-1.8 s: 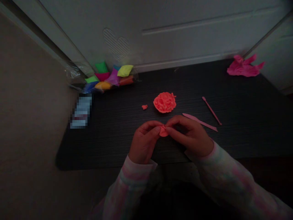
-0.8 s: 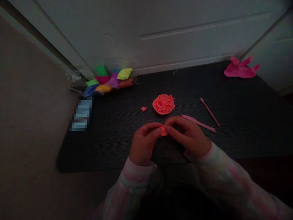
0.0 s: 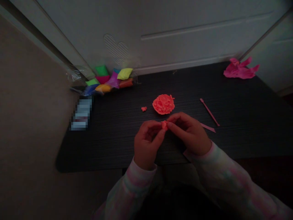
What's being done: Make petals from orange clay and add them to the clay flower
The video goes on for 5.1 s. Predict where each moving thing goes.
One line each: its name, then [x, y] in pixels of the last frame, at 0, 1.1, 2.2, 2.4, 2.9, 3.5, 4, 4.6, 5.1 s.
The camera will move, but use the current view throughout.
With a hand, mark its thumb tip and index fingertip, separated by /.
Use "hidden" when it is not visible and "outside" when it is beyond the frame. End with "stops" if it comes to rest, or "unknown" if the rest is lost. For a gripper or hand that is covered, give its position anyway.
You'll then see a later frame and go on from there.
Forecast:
orange clay petal: [164, 125] [161, 130] [161, 129] [160, 130] [160, 133] [166, 139] [166, 135] stops
left hand: [162, 130]/[161, 125] [159, 128]/[158, 124] [160, 126]/[158, 124] [159, 127]/[157, 123] [155, 127]/[158, 126] [163, 135]/[163, 132] [161, 133]/[160, 130] [163, 135]/[162, 132] [162, 134]/[163, 132]
right hand: [166, 125]/[167, 124] [165, 129]/[161, 128] [165, 130]/[163, 129] [166, 130]/[163, 129] [167, 132]/[163, 130] [169, 135]/[167, 134] [168, 134]/[168, 130] [168, 135]/[168, 132] [170, 136]/[168, 133]

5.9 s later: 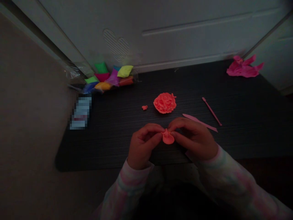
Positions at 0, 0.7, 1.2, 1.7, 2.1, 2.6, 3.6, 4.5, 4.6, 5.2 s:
orange clay petal: [168, 137] [166, 137] [165, 137] [165, 132] [165, 131] [165, 130] [165, 133] [163, 131] [163, 131] [162, 129]
left hand: [163, 135]/[163, 132] [163, 134]/[160, 130] [158, 130]/[159, 133] [161, 132]/[159, 127] [162, 132]/[159, 127] [162, 131]/[159, 125] [162, 132]/[160, 126] [163, 131]/[160, 126] [163, 131]/[161, 126] [159, 127]/[157, 124]
right hand: [170, 135]/[168, 135] [171, 134]/[167, 135] [169, 134]/[165, 135] [165, 135]/[163, 130] [165, 134]/[162, 129] [165, 134]/[162, 129] [165, 136]/[164, 131] [167, 133]/[166, 131] [167, 133]/[166, 133] [167, 129]/[165, 125]

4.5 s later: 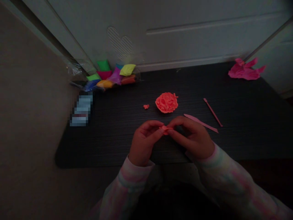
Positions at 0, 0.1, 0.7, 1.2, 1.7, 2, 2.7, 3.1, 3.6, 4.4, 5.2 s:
left hand: [165, 130]/[162, 125] [165, 130]/[163, 125] [161, 126]/[159, 123] [163, 128]/[161, 125] [164, 129]/[162, 126] [165, 131]/[163, 126] [163, 129]/[163, 126] [162, 129]/[163, 125] [161, 128]/[160, 123] [159, 131]/[163, 129] [159, 132]/[162, 130]
right hand: [169, 132]/[168, 130] [169, 132]/[168, 132] [169, 129]/[167, 124] [171, 127]/[166, 126] [170, 128]/[168, 124] [169, 129]/[167, 130] [169, 127]/[168, 128] [170, 127]/[167, 127] [173, 128]/[168, 128] [169, 129]/[165, 127] [168, 131]/[163, 129]

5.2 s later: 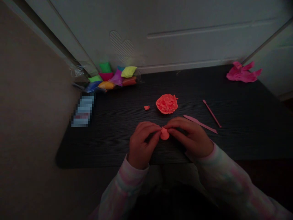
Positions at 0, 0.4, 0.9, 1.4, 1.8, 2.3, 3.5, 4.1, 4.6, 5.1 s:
orange clay petal: [164, 133] [165, 133] [164, 132] [161, 127] [159, 128] [159, 128] [159, 107] [163, 116] [165, 122] [160, 113]
left hand: [160, 132]/[163, 130] [160, 132]/[163, 130] [159, 131]/[161, 129] [151, 127]/[153, 125] [145, 125]/[149, 123] [158, 128]/[157, 126] [156, 105]/[156, 100] [158, 114]/[160, 111] [161, 118]/[162, 116] [161, 111]/[159, 107]
right hand: [169, 131]/[163, 130] [169, 130]/[165, 131] [169, 129]/[165, 130] [168, 127]/[165, 127] [167, 128]/[164, 127] [172, 124]/[166, 123] [165, 105]/[160, 103] [166, 112]/[163, 113] [167, 118]/[167, 118] [168, 113]/[162, 111]

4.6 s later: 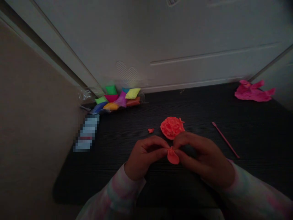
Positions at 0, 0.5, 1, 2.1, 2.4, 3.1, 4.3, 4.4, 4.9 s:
orange clay petal: [173, 156] [167, 144] [166, 145] [167, 146] [167, 146] [167, 142] [173, 154] stops
left hand: [168, 151]/[169, 149] [167, 145]/[165, 138] [168, 145]/[166, 139] [168, 146]/[166, 139] [169, 148]/[167, 141] [168, 145]/[165, 139] [167, 151]/[168, 146] [167, 153]/[169, 148] [168, 152]/[170, 149]
right hand: [175, 153]/[174, 155] [175, 147]/[169, 146] [173, 146]/[167, 146] [172, 148]/[169, 146] [173, 147]/[169, 148] [173, 146]/[170, 146] [174, 152]/[175, 152] stops

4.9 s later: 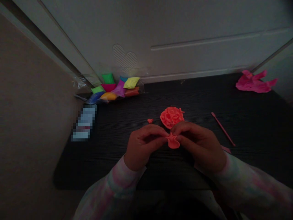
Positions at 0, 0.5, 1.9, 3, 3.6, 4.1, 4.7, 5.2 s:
orange clay petal: [173, 141] [172, 137] [169, 135] [169, 134] [170, 135] [169, 134] [170, 134] [167, 138]
left hand: [168, 139]/[170, 136] [166, 136]/[165, 132] stops
right hand: [173, 138]/[173, 140] [172, 134]/[171, 132] [173, 137]/[171, 137] [175, 137]/[172, 136] [175, 137]/[173, 138] [175, 136]/[173, 138] [176, 137]/[173, 139] [177, 137]/[173, 133]

